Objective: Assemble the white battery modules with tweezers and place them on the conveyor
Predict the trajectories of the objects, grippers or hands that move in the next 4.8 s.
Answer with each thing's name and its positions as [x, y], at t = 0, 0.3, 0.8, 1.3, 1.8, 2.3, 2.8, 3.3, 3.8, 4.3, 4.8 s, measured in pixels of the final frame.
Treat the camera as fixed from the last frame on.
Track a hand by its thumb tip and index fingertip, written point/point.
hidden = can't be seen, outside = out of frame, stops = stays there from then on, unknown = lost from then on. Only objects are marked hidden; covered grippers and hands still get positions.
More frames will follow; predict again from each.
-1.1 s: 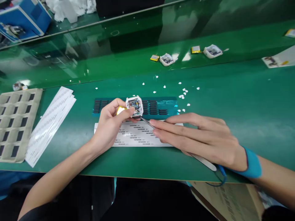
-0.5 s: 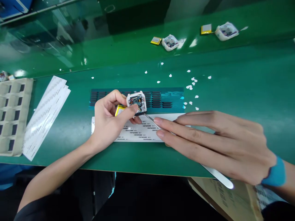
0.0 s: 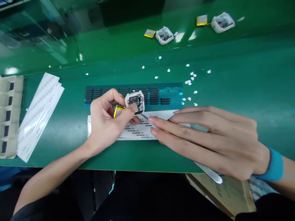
metal tweezers: [181, 149] [184, 144] [187, 137] [187, 143] [194, 146] [199, 144] [204, 141] [189, 149] [191, 145] [187, 150] [185, 139]
white module with yellow battery: [135, 102] [137, 101] [135, 99] [120, 87] [57, 50] stops
white module with yellow battery: [165, 36] [165, 36] [165, 36] [165, 36] [165, 36] [137, 63] [137, 140] [154, 131] [159, 127] [154, 128] [147, 123]
left hand: [139, 106]/[124, 109] [149, 103]/[131, 104] [140, 101]/[134, 91] [135, 93]/[126, 84] [127, 38]/[131, 31] [143, 65]/[133, 64] [152, 134]/[134, 121] [161, 128]/[159, 119] [162, 125]/[167, 116] [159, 126]/[160, 120] [156, 115]/[153, 113]
right hand: [165, 137]/[153, 135] [164, 131]/[148, 131] [169, 124]/[151, 123] [177, 133]/[154, 126] [177, 129]/[151, 130] unknown

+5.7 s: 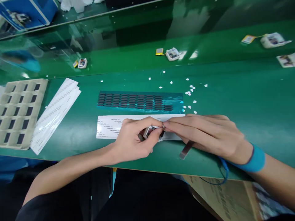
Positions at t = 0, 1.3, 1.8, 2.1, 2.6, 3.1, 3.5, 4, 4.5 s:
metal tweezers: [188, 146] [191, 120] [184, 139] [177, 142] [187, 136] [200, 138] [215, 140] [219, 145] [203, 99]
white module with yellow battery: [154, 133] [154, 126] [155, 126] [156, 124] [158, 130] [159, 128] [160, 132] [160, 136] [151, 120]
left hand: [162, 129]/[166, 135] [160, 125]/[159, 122] [159, 125]/[157, 121] [160, 127]/[161, 120] [160, 130]/[162, 128] [162, 128]/[165, 125] [163, 129]/[161, 130] [163, 141]/[169, 130] [157, 117]/[160, 111]
right hand: [179, 130]/[164, 129] [188, 105]/[169, 102] [177, 122]/[165, 119] [167, 126]/[162, 119] [165, 127]/[164, 126] unknown

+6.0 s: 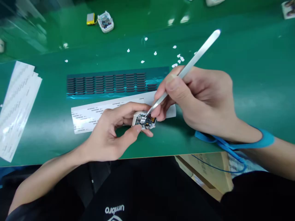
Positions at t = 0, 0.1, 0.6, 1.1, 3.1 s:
white module with yellow battery: [144, 120] [145, 120] [146, 119] [146, 119] [154, 101]
left hand: [145, 126]/[156, 115] [145, 126]/[155, 114] [147, 124]/[152, 112] [147, 124]/[154, 111] [144, 98]/[152, 96]
right hand: [164, 75]/[159, 100] [163, 78]/[159, 102] [157, 82]/[157, 106] [156, 79]/[156, 103] unknown

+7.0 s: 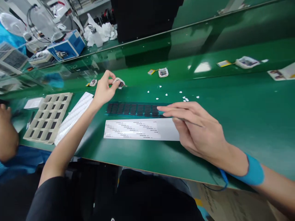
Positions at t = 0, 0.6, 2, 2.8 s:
metal tweezers: [184, 118] [174, 123] [173, 137] [177, 145]
white module with yellow battery: [119, 83] [154, 119] [152, 128] [153, 131]
left hand: [123, 83]/[116, 80] [161, 117]/[150, 115] [155, 127]/[160, 127] [155, 127]/[159, 130]
right hand: [170, 118]/[161, 115] [161, 122]/[160, 119] [169, 122]/[161, 125] [165, 129]/[159, 128]

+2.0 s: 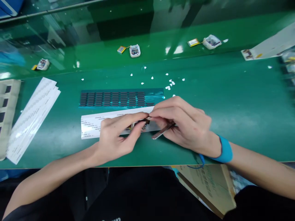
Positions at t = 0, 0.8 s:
metal tweezers: [165, 130] [169, 138]
right hand: [158, 112]/[150, 117] [154, 120]/[148, 121]

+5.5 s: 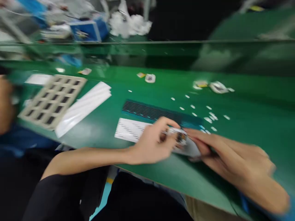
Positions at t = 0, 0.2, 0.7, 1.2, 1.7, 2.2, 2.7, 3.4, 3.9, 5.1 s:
metal tweezers: hidden [205, 156] [195, 162] [209, 143] [281, 127] [214, 131] [215, 131] [255, 130] [252, 130] [245, 130]
white module with yellow battery: [177, 138] [180, 138] [182, 141] [189, 147] [192, 139] [186, 135] [184, 134] [195, 146] [196, 148] [192, 149]
left hand: [180, 138]/[179, 131] [186, 135]/[180, 131] [186, 140]/[179, 137] [197, 145]/[184, 141] [204, 140]/[188, 134] [197, 136]/[182, 131] [194, 134]/[180, 130] [197, 155]/[207, 143] [198, 157]/[208, 143] [196, 151]/[200, 143]

